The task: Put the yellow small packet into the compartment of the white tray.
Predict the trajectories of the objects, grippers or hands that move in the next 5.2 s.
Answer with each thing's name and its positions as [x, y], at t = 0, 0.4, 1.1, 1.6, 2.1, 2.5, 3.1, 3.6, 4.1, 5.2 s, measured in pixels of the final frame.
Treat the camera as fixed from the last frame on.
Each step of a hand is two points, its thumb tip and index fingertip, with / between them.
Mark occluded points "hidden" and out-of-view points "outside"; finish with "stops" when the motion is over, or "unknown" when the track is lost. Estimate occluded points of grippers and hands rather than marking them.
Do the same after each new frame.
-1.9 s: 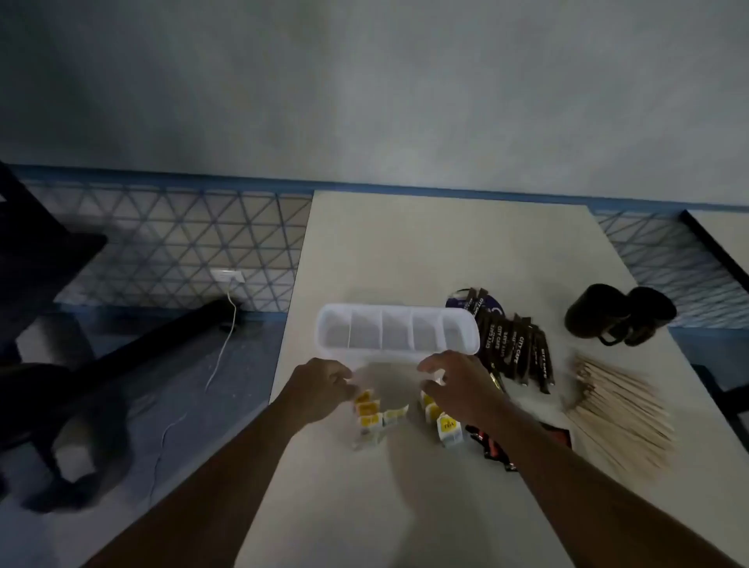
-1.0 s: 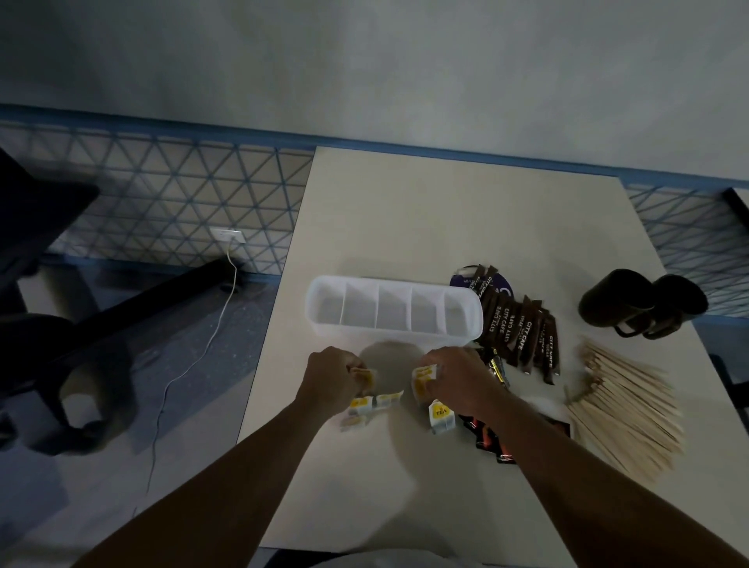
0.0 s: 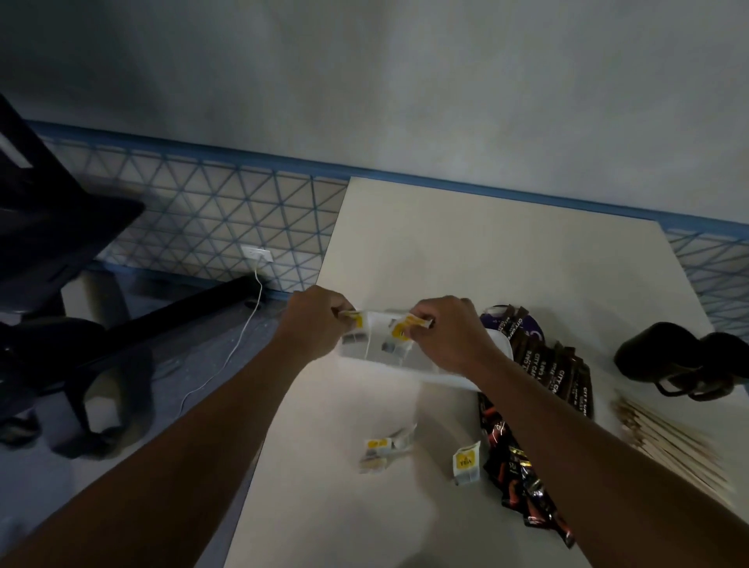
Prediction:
yellow small packets: [400, 334] [387, 335] [382, 341] [388, 343] stops
yellow small packets: [384, 447] [384, 447] [384, 447] [384, 447] [384, 447] [384, 447] [382, 447] [406, 455] [411, 435] [360, 339]
yellow small packet: [466, 463] [466, 463] [466, 463] [466, 463] [466, 463] [466, 463] [464, 462] [452, 441] [441, 436] [405, 361]
left hand: [356, 317]/[353, 316] [353, 321]/[355, 319] [347, 315]/[361, 316] [348, 313]/[355, 302] [392, 370]/[390, 367] [415, 443]/[395, 414] [375, 444]/[369, 437] [416, 469]/[400, 443] [415, 439]/[411, 423] [355, 337]/[358, 328]
right hand: [408, 326]/[410, 330] [394, 330]/[387, 327] [392, 324]/[384, 323] [397, 315]/[390, 312] [429, 372]/[424, 374] [455, 402]/[453, 391] [461, 455]/[463, 454] [458, 434]/[452, 434] [447, 432]/[441, 426] [413, 358]/[406, 349]

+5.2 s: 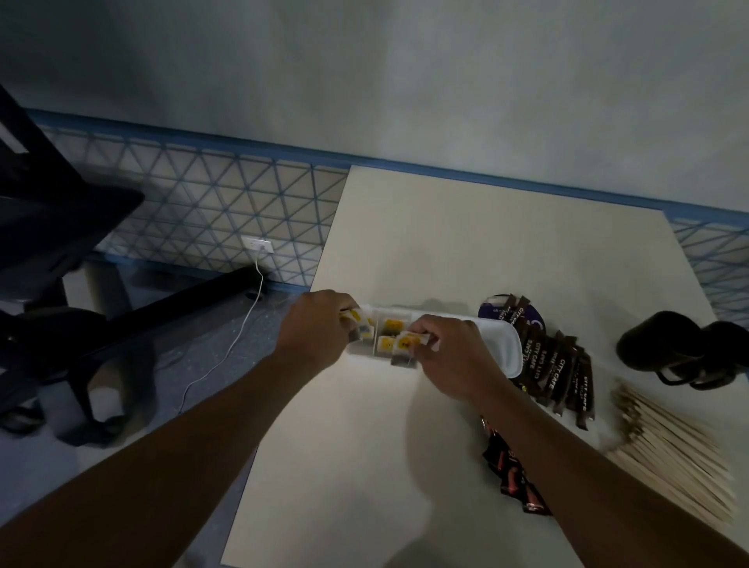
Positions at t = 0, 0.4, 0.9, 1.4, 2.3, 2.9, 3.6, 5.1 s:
yellow small packets: [359, 326] [365, 326] [367, 329] [366, 334] [366, 340] [354, 336] stops
yellow small packet: [405, 348] [392, 334] [389, 334] [386, 335] [386, 336] hidden hidden hidden
left hand: [354, 323]/[358, 314] [360, 325]/[368, 313] [348, 325]/[360, 321] [353, 323]/[364, 320] [357, 330]/[362, 324] [349, 335]/[348, 321] [340, 319]/[346, 320] [339, 333]/[350, 322]
right hand: [412, 344]/[405, 335] [397, 333]/[393, 332] [396, 332]/[392, 325] [391, 338]/[388, 338] [391, 342]/[386, 332] [362, 336]/[363, 330] [369, 339]/[363, 331] [372, 339]/[361, 328]

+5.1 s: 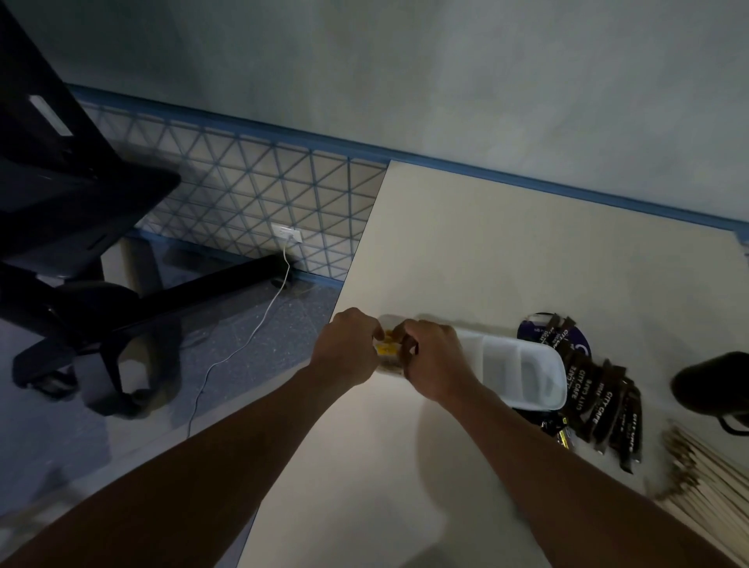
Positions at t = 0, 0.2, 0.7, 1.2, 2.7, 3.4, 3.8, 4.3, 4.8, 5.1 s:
left hand: [371, 346]/[383, 335] [373, 352]/[381, 333] [386, 349]/[382, 341] [379, 353]/[383, 339] [381, 324]/[386, 326] [379, 331]/[377, 330] [380, 335]/[385, 326] [417, 354]/[411, 355] [415, 341]/[407, 341] [407, 333]/[413, 328]
right hand: [405, 356]/[395, 342] [404, 360]/[396, 348] [403, 347]/[404, 345] [405, 346]/[396, 334] [409, 332]/[401, 325] [409, 329]/[402, 329] [412, 327]/[407, 321] [436, 360]/[434, 354] [437, 348]/[432, 346] [438, 350]/[430, 339]

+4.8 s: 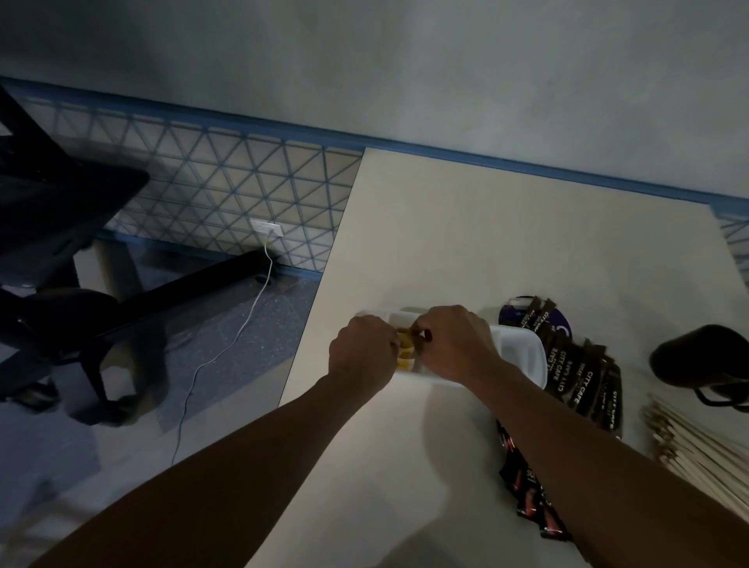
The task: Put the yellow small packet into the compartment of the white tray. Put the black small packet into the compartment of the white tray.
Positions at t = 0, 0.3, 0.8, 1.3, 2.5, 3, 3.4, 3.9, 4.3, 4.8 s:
bunch of black small packets: [540, 513] [540, 513] [540, 513] [540, 513] [540, 513] [574, 514] [575, 511] [568, 503] [596, 475] [532, 404]
left hand: [394, 333]/[387, 334] [386, 326]/[392, 320] [359, 313]/[358, 309] [357, 322]/[357, 317] [493, 457]/[486, 444] [552, 500]/[540, 456] [560, 504]/[547, 461] [548, 487]/[538, 464] [571, 447]/[567, 455] [523, 401]/[526, 383]
right hand: [417, 339]/[412, 336] [418, 341]/[409, 329] [423, 338]/[413, 336] [416, 334]/[409, 333] [561, 463]/[559, 444] [602, 525]/[597, 480] [581, 500]/[578, 466] [570, 493]/[584, 484] [588, 464]/[600, 461] [552, 397]/[545, 384]

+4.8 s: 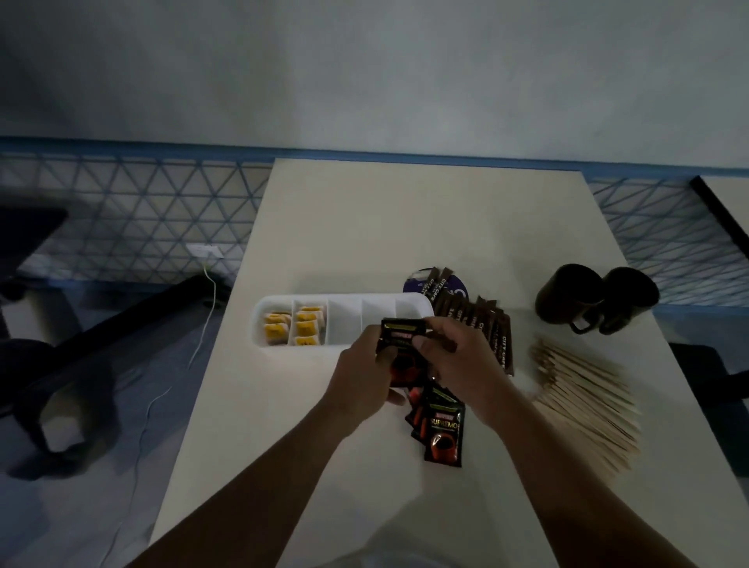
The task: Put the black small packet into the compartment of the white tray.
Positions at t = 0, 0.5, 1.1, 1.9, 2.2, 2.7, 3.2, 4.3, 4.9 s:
bunch of black small packets: [404, 348] [355, 331] [343, 321] [335, 309] [341, 318] [339, 318] [338, 320] [342, 312] [342, 310]
left hand: [393, 345]/[399, 331] [347, 343]/[360, 338] [336, 336]/[349, 334] [325, 352]/[308, 283] [327, 349]/[310, 284] [327, 350]/[310, 286] [327, 351]/[310, 287] [325, 351]/[311, 287] [348, 326]/[336, 289]
right hand: [418, 337]/[414, 329] [372, 345]/[364, 345] [353, 327]/[341, 312] [342, 305]/[337, 300] [348, 315]/[343, 307] [345, 330]/[342, 283] [354, 330]/[348, 289] [332, 306]/[335, 292] [376, 311]/[386, 290]

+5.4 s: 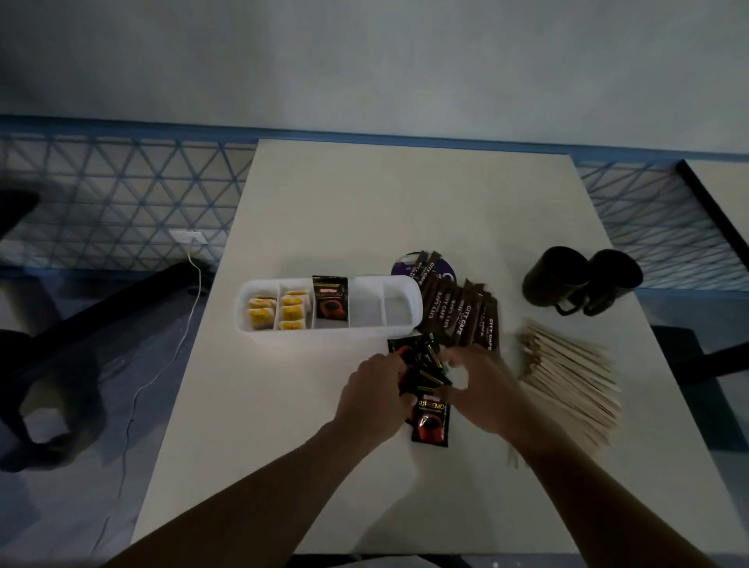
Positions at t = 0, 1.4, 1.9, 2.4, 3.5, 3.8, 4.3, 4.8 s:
bunch of black small packets: [426, 389] [393, 352] [338, 348] [316, 330] [320, 304] stops
left hand: [418, 391]/[405, 366] [376, 337]/[378, 351] [336, 346]/[333, 357] [311, 315]/[316, 329] [304, 335]/[288, 272] stops
right hand: [433, 387]/[438, 355] [401, 364]/[386, 369] [349, 347]/[355, 301] [329, 344]/[324, 341] [337, 300]/[342, 305] [337, 302]/[345, 306] [333, 298]/[341, 264] [324, 298]/[313, 287]

